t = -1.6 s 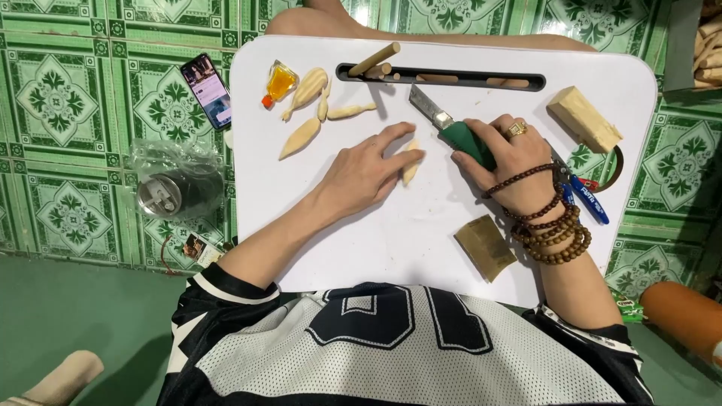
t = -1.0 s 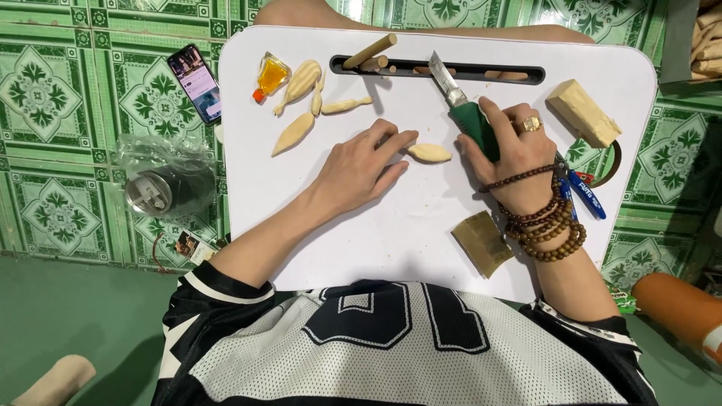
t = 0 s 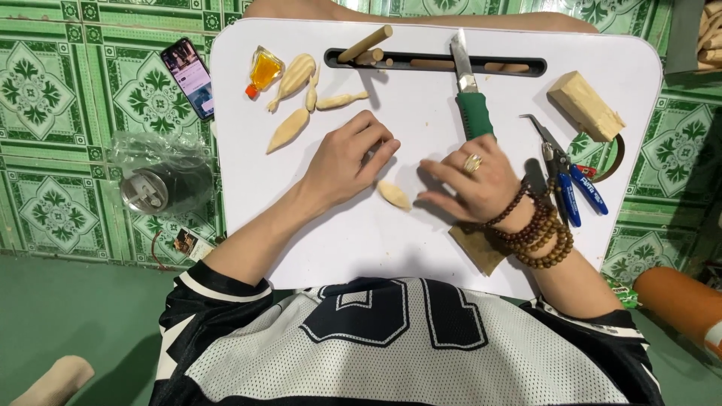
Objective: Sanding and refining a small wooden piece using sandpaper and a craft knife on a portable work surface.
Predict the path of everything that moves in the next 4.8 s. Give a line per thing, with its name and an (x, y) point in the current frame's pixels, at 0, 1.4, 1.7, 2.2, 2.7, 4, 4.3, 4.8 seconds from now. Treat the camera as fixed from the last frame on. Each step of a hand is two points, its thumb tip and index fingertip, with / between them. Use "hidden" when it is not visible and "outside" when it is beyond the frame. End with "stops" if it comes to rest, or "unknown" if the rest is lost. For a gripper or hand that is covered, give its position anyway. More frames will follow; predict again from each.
short oval carved wood piece: (394, 194) (375, 192) (381, 180) (387, 161) stops
flat leaf-shaped wood piece: (288, 130) (288, 130) (288, 130) (288, 130) (329, 120) (328, 126) (328, 126) (330, 113)
slender carved wood stick: (341, 100) (341, 100) (341, 100) (341, 100) (345, 88) stops
small club-shaped wood piece: (311, 94) (311, 94) (311, 94) (311, 94) (335, 97) (344, 88) stops
left hand: (394, 144)/(387, 150) (397, 145)/(394, 147) (396, 139)/(392, 142) (357, 112)/(356, 110) (342, 126)/(333, 106) (307, 90)/(298, 61) (326, 110)/(315, 96) (331, 134)/(331, 112)
right hand: (416, 191)/(420, 162) (394, 182)/(395, 180) (400, 169)/(402, 171) (407, 155)/(409, 154) (408, 156)/(407, 146) stops

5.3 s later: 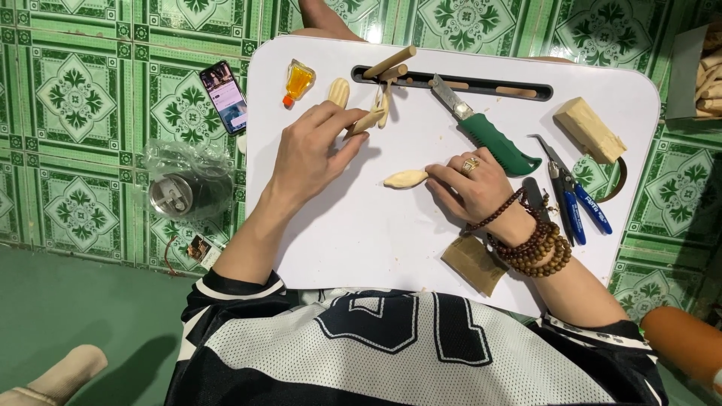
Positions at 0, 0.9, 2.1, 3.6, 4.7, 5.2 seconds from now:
flat leaf-shaped wood piece: (365, 122) (352, 114) (350, 140) stops
small club-shaped wood piece: (376, 103) (376, 103) (376, 103) (409, 148) stops
brown sandpaper piece: (473, 265) (473, 265) (473, 265) (473, 265) (492, 208) (497, 236)
dark flat sanding file: (536, 203) (536, 203) (536, 203) (536, 203) (536, 203) (531, 220)
left hand: (360, 132)/(365, 116) (354, 120)/(357, 104) (354, 124)/(334, 86) (409, 149)/(411, 141) (397, 152)/(406, 123) (390, 157)/(416, 122)
right hand: (428, 178)/(428, 169) (428, 176)/(428, 168) (428, 179)/(427, 167) (482, 202)/(478, 183) (472, 219)/(488, 201) (538, 220)/(553, 209)

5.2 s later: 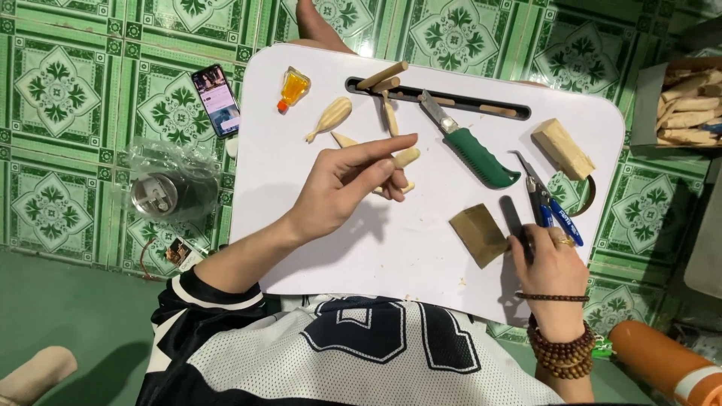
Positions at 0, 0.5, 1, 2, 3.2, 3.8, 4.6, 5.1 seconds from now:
small club-shaped wood piece: (404, 158) (486, 171) (535, 165) (539, 159) (556, 148) (543, 144) (553, 135) (550, 176)
dark flat sanding file: (516, 226) (593, 243) (630, 281) (679, 254) (645, 264) (659, 268) (674, 242) (717, 253)
left hand: (389, 169)/(412, 139) (458, 182)/(489, 158) (500, 211)/(484, 205) (499, 198)/(542, 133) (495, 189)/(543, 129) (489, 186)/(542, 122) (499, 175)/(532, 123) (540, 211)/(566, 173)
right hand: (515, 239)/(528, 229) (571, 234)/(594, 199) (542, 197)/(575, 187) (540, 199)/(559, 179) (517, 205)/(532, 188) (517, 200)/(537, 181) (521, 192)/(550, 172) (532, 209)/(564, 178)

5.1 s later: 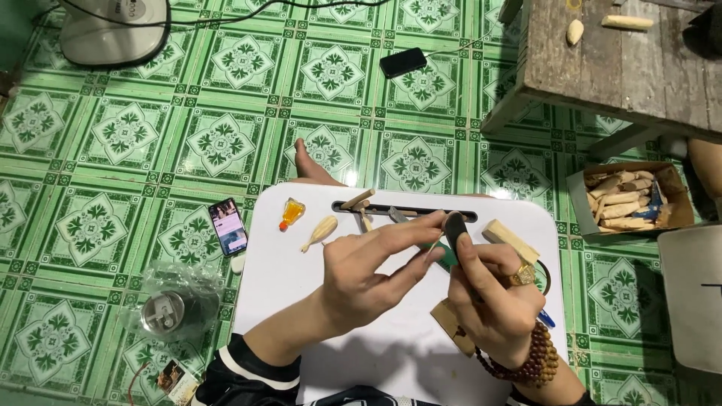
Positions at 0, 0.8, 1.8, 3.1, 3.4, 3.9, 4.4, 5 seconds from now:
small club-shaped wood piece: (438, 237) hidden (445, 255) (434, 244) (436, 240) (438, 257) (437, 240) (428, 236)
dark flat sanding file: (463, 246) (454, 254) (451, 235) (449, 259) (446, 254) (445, 247) (443, 249) (443, 255)
left hand: (436, 256)/(434, 231) (423, 248)/(430, 242) (436, 251)/(442, 247) (417, 255)/(417, 247) (422, 256)/(423, 250) (432, 255)/(435, 252) (426, 253)/(427, 250) (415, 250)/(414, 244)
right hand: (455, 267)/(458, 241) (450, 276)/(455, 245) (449, 263)/(458, 232) (447, 270)/(452, 250) (445, 275)/(444, 247) (445, 270)/(449, 240) (441, 277)/(444, 241) (444, 277)/(446, 247)

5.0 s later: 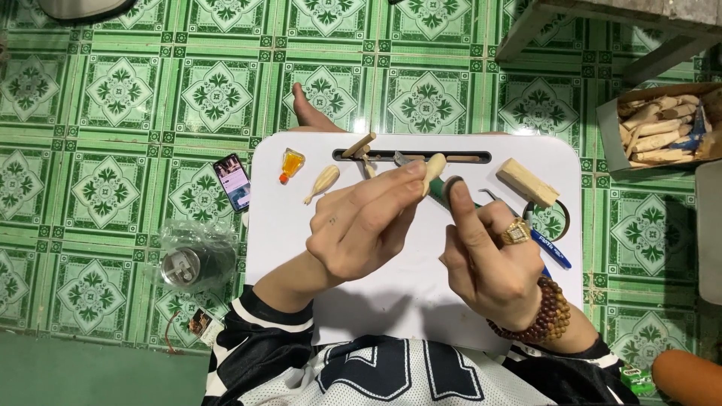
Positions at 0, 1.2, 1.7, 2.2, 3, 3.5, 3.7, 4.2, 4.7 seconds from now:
small club-shaped wood piece: (433, 171) (445, 182) (444, 181) (447, 197) (439, 174) stops
dark flat sanding file: (453, 194) (462, 179) (461, 178) (454, 186) (446, 189) (448, 186) stops
left hand: (419, 189)/(416, 181) (431, 200)/(431, 193) (429, 197)/(429, 192) (436, 199)/(441, 197) (424, 185)/(422, 186) (431, 188)/(429, 187) (436, 194)/(439, 198) (431, 193)/(434, 191) (433, 187)/(431, 186)
right hand: (455, 219)/(456, 185) (461, 205)/(469, 172) (461, 208)/(468, 173) (455, 215)/(460, 179) (450, 221)/(450, 185) (453, 217)/(454, 181) stops

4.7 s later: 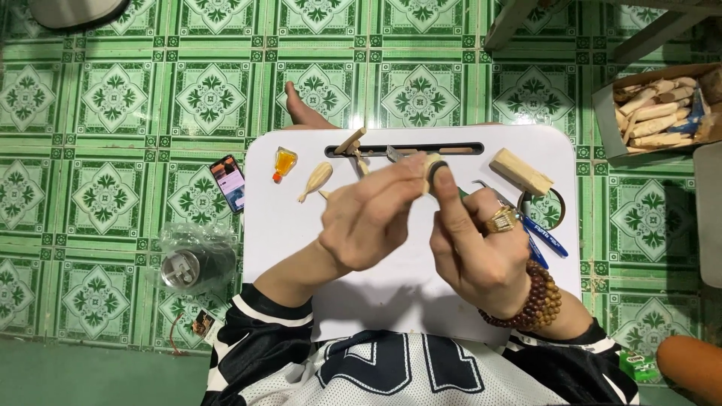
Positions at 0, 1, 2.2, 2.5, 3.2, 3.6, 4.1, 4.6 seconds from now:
small club-shaped wood piece: (429, 169) (440, 190) (427, 199) (422, 197) (429, 189) (426, 191) (421, 178) (420, 176)
dark flat sanding file: (435, 176) (456, 176) (495, 206) (497, 201) (474, 208) (479, 209) (472, 205) (464, 206)
left hand: (419, 180)/(416, 178) (429, 195)/(426, 194) (410, 203)/(413, 199) (403, 202)/(404, 194) (412, 200)/(411, 193) (411, 197)/(411, 192) (408, 194)/(401, 187) (410, 190)/(401, 186)
right hand: (443, 209)/(442, 170) (459, 205)/(463, 168) (479, 206)/(443, 205) (467, 205)/(447, 200) (460, 214)/(442, 197) (464, 218)/(443, 197) (462, 216)/(440, 191) (450, 212)/(435, 186)

